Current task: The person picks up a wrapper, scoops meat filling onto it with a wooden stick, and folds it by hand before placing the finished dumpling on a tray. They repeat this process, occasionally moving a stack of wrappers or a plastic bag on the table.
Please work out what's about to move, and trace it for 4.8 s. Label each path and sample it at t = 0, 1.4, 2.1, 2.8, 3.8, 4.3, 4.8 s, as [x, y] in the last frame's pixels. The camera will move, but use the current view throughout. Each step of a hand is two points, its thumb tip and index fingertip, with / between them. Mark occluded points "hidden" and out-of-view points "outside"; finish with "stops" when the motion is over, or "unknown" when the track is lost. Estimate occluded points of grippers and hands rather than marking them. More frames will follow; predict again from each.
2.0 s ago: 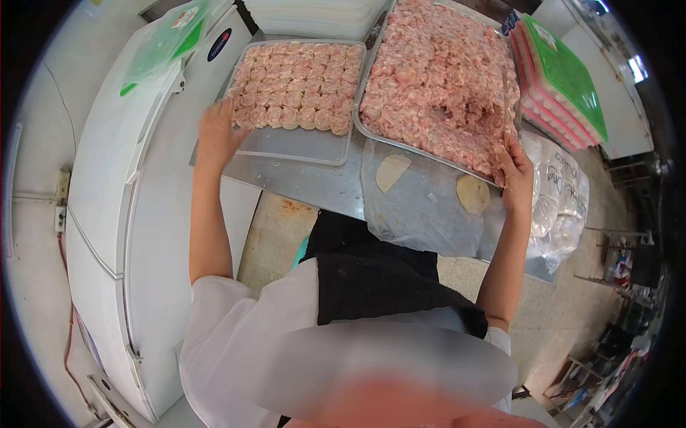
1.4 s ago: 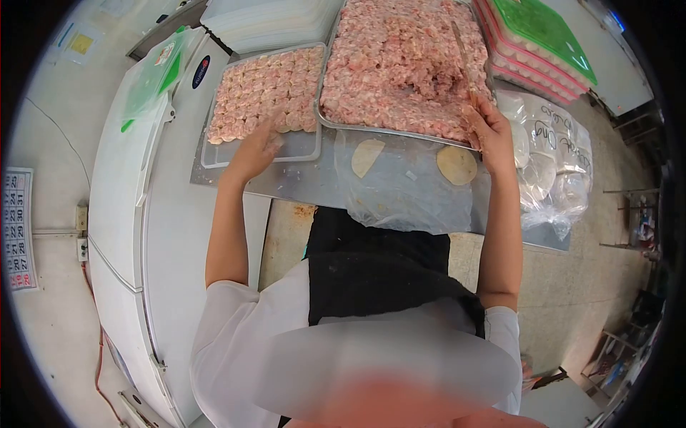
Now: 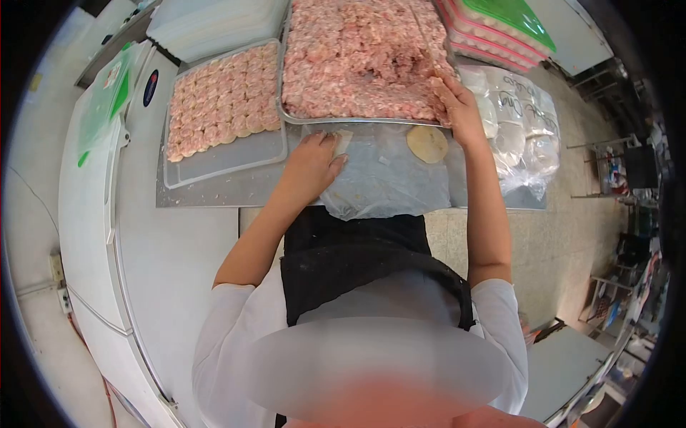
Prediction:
wooden stick: [426, 45] [392, 86] [402, 45] [385, 86] [396, 85] [390, 83] [412, 72]
pale dumpling wrapper: [341, 143] [360, 154] [363, 158] [350, 148] [315, 163] [318, 138] [346, 82]
left hand: [340, 157]/[341, 142] [358, 160]/[361, 142] [351, 155]/[357, 150] [332, 125]/[341, 130] [289, 137]/[312, 124] [295, 120]/[310, 118] [323, 71]/[340, 65]
right hand: [435, 82]/[427, 76] [430, 84]/[431, 84] [425, 56]/[426, 55] [398, 96]/[409, 99] [419, 86]/[430, 87] [400, 91]/[409, 93] [430, 84]/[434, 94]

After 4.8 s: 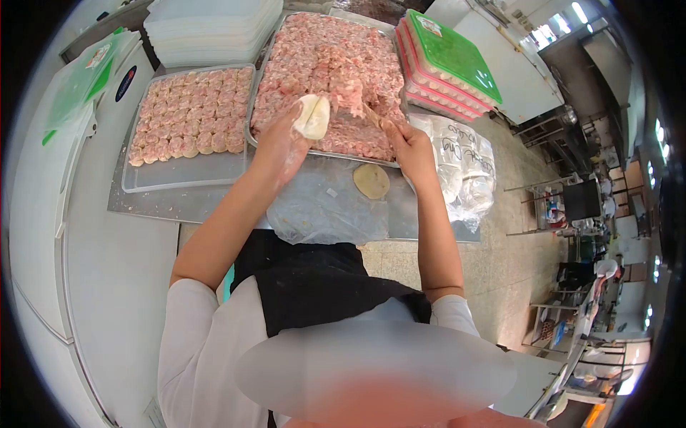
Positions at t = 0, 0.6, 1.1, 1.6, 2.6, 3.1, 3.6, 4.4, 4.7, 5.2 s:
wooden stick: [371, 116] [359, 122] [365, 111] [367, 129] [371, 125] [358, 134] [350, 144] [371, 108] [379, 106] [377, 108]
pale dumpling wrapper: [312, 117] [308, 103] [320, 89] [318, 109] [328, 112] [319, 112] [326, 123] [261, 104] [203, 154] [235, 147]
left hand: [298, 103]/[312, 100] [277, 72]/[320, 70] [327, 95]/[324, 66] [335, 139]/[331, 119] [343, 125]/[347, 95] [329, 130]/[323, 108] [332, 150]/[346, 124] [277, 123]/[272, 95] [209, 168]/[201, 139] [238, 157]/[223, 123]
right hand: [385, 127]/[386, 136] [381, 139]/[384, 129] [390, 130]/[383, 141] [386, 146]/[383, 136] [401, 149]/[396, 139] [374, 150]/[376, 136] [378, 163]/[375, 154] [383, 133]/[379, 129] [388, 127]/[385, 140] [387, 130]/[381, 141]

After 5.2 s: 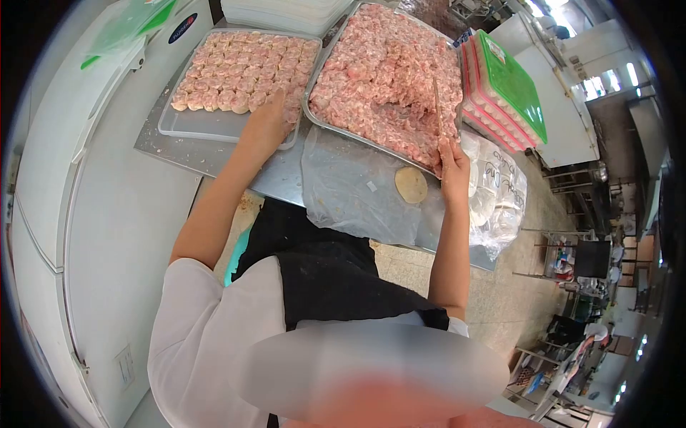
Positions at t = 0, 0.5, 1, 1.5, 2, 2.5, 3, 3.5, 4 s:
wooden stick: [438, 116] [437, 121] [437, 134] stops
yellowish round wrapper: [411, 185] [411, 185] [408, 181] [400, 185] [430, 204] [501, 178] hidden hidden hidden
thin clear plastic sheet: [360, 190] [360, 190] [360, 190] [368, 199] [398, 222] [469, 182] hidden hidden hidden
left hand: [289, 126]/[282, 88] [278, 133]/[283, 103] [339, 194]/[345, 184] [358, 203]/[371, 160] [423, 206]/[439, 192] [495, 183]/[495, 165] [524, 176]/[522, 183] [469, 242]/[487, 224] [463, 247]/[474, 227]
right hand: [442, 139]/[434, 149] [447, 142]/[446, 132] [409, 191]/[416, 185] [413, 197]/[417, 184] [425, 197]/[429, 177] [496, 185]/[518, 175] [512, 180]/[523, 177] [512, 204]/[509, 206] [511, 206]/[511, 204]

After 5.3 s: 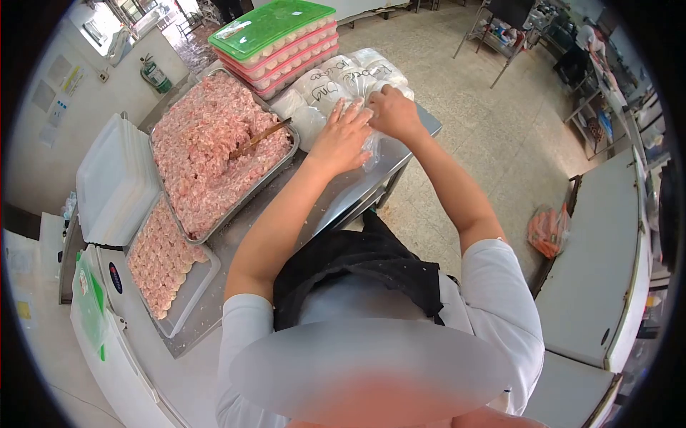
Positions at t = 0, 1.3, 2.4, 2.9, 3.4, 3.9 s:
thin clear plastic sheet: hidden hidden [411, 219] [351, 229] [340, 232] [330, 238]
large plastic bag of wrapper packs: [345, 98] [339, 100] [349, 121] stops
left hand: [366, 152]/[363, 132] [347, 167]/[348, 136] [277, 216]/[277, 202] [254, 238]/[253, 228] [248, 243]/[241, 235] [236, 269]/[231, 259]
right hand: [370, 123]/[371, 102] [383, 59]/[382, 49] [392, 202]/[392, 200] [342, 225]/[340, 223] [330, 226]/[337, 232] [313, 235]/[310, 227]

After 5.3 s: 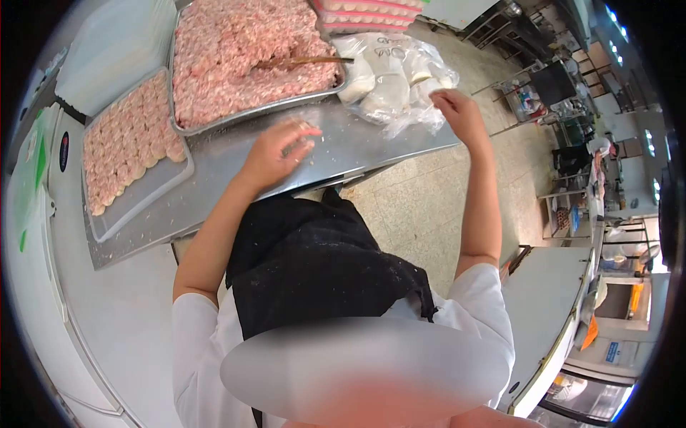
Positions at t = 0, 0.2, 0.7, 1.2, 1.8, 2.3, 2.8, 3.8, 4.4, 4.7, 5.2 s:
stack of round wrappers: [386, 100] [386, 100] [394, 99] [344, 126] [294, 138] [279, 148] [273, 149] stops
translucent plastic wrapper packaging: [386, 100] [386, 100] [394, 99] [344, 122] [298, 125] [282, 137] [280, 152] [284, 180] stops
left hand: [307, 146]/[314, 135] [314, 150]/[320, 141] [299, 136]/[304, 129] [296, 137]/[299, 123] [287, 173]/[273, 116] [263, 158]/[253, 142] [225, 155]/[223, 151] [252, 189]/[230, 138] [280, 182]/[263, 128] [226, 167]/[218, 141] [211, 180]/[202, 151]
right hand: [433, 101]/[430, 100] [402, 96]/[396, 75] [396, 113]/[413, 78] [352, 150]/[348, 108] [298, 163]/[312, 104] [300, 129]/[299, 119] [332, 130]/[326, 114] [307, 133]/[295, 121] [284, 146]/[278, 114] [274, 169]/[269, 140] [280, 169]/[273, 137]

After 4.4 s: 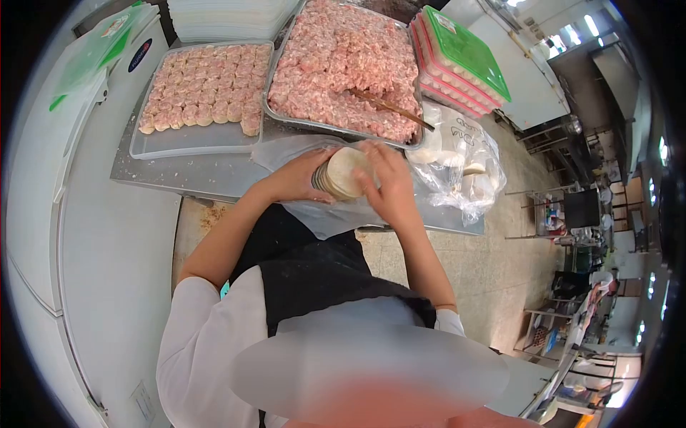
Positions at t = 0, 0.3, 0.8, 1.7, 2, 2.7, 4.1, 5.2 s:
wooden stick: [391, 108] [391, 108] [391, 108] [391, 108] [391, 108] hidden [378, 89] [374, 105]
small bunch of round wrappers: hidden hidden hidden [376, 147] [408, 144] [381, 133] [351, 168] [351, 168]
single round white wrapper: hidden hidden hidden hidden hidden hidden [357, 162] [287, 74]
left hand: [333, 201]/[341, 149] [292, 164]/[296, 138] [272, 167]/[278, 138] [353, 168]/[360, 142] [363, 165]/[363, 141] [333, 89]/[395, 100] [358, 170]/[359, 162] [274, 68]/[277, 62]
right hand: [356, 175]/[365, 147] [337, 189]/[346, 163] [342, 191]/[350, 162] [385, 153]/[377, 150] [432, 145]/[419, 136] [383, 139]/[379, 122] [394, 99]/[391, 98] [385, 117]/[382, 115]

